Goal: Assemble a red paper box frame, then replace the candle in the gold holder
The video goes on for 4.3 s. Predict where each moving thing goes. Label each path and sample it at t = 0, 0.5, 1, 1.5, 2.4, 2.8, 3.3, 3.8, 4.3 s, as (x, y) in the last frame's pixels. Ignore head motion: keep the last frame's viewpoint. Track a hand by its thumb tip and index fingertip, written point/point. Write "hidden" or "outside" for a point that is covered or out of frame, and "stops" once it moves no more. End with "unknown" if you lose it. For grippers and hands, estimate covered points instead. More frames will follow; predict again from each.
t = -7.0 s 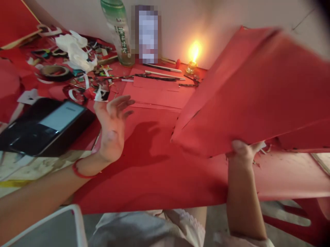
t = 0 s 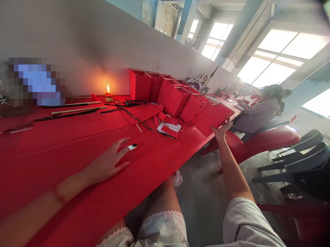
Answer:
red paper box: (213, 119) (209, 119) (163, 120) stops
long blackened stick: (133, 116) (133, 116) (133, 116) (133, 116) (133, 116) (133, 116) (133, 116) (133, 116) (128, 122)
red paper strip: (70, 130) (70, 130) (70, 130) (70, 130) (81, 138) (85, 131) (85, 129) (87, 129) (80, 135)
left hand: (129, 160)/(134, 148) (129, 161)/(132, 152) (127, 160)/(135, 148) (127, 160)/(128, 147) (130, 163)/(127, 154) (128, 163)/(128, 149) (127, 162)/(128, 149) (127, 162)/(127, 154) (127, 162)/(128, 147)
right hand: (210, 125)/(229, 116) (204, 124)/(221, 115) (211, 122)/(229, 114) (103, 137)/(92, 129) (65, 148)/(57, 149) (64, 139)/(69, 140) (66, 131)/(56, 129) (75, 138)/(67, 138) (91, 119)/(93, 120)

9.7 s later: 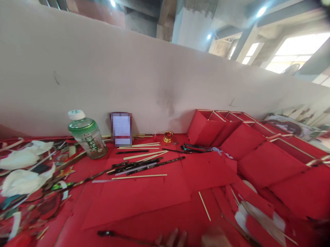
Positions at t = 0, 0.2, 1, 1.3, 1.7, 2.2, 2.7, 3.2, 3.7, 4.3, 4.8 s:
gold candle holder: (168, 137) (168, 137) (168, 137) (168, 137) (169, 138) (169, 136) (178, 145) (197, 180) (255, 240) outside outside
thin bamboo stick: (145, 155) (145, 155) (145, 155) (145, 155) (145, 155) (145, 155) (145, 155) (145, 155) (145, 155) (189, 186) (179, 180)

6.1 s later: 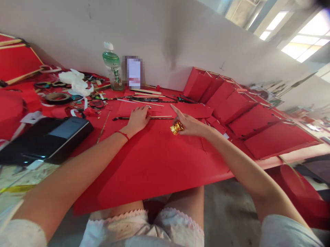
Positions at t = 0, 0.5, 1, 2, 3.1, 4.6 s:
gold candle holder: (177, 128) (179, 127) (180, 129) (183, 130) (187, 145) (150, 127)
left hand: (149, 115)/(149, 110) (149, 115)/(149, 109) (149, 115)/(149, 108) (149, 115)/(150, 108) (151, 112)/(154, 107) (150, 132)/(150, 118)
right hand: (179, 131)/(169, 104) (181, 131)/(169, 105) (184, 133)/(173, 108) (187, 134)/(180, 111) (183, 149)/(198, 140) (216, 138)/(213, 138)

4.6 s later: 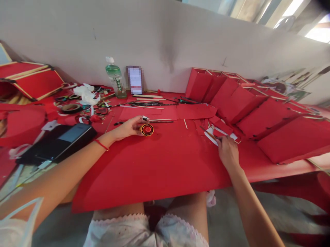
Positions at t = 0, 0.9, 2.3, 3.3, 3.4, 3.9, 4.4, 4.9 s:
utility knife: (214, 139) (170, 131) (163, 132) (162, 130) (162, 130) (167, 133) (167, 136) (170, 138)
left hand: (146, 134)/(148, 121) (146, 138)/(148, 130) (145, 139)/(147, 131) (146, 139)/(149, 131) stops
right hand: (219, 139)/(217, 140) (184, 133)/(177, 133) (176, 132)/(171, 136) (179, 130)/(174, 135) (178, 130)/(173, 135) (175, 135)/(173, 136) (177, 139)/(175, 142) (174, 141)/(174, 142)

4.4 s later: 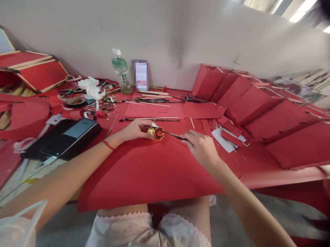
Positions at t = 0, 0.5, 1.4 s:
utility knife: (177, 137) (179, 138) (174, 145)
right hand: (185, 139)/(183, 142) (182, 141)/(181, 141) (176, 150)/(175, 151)

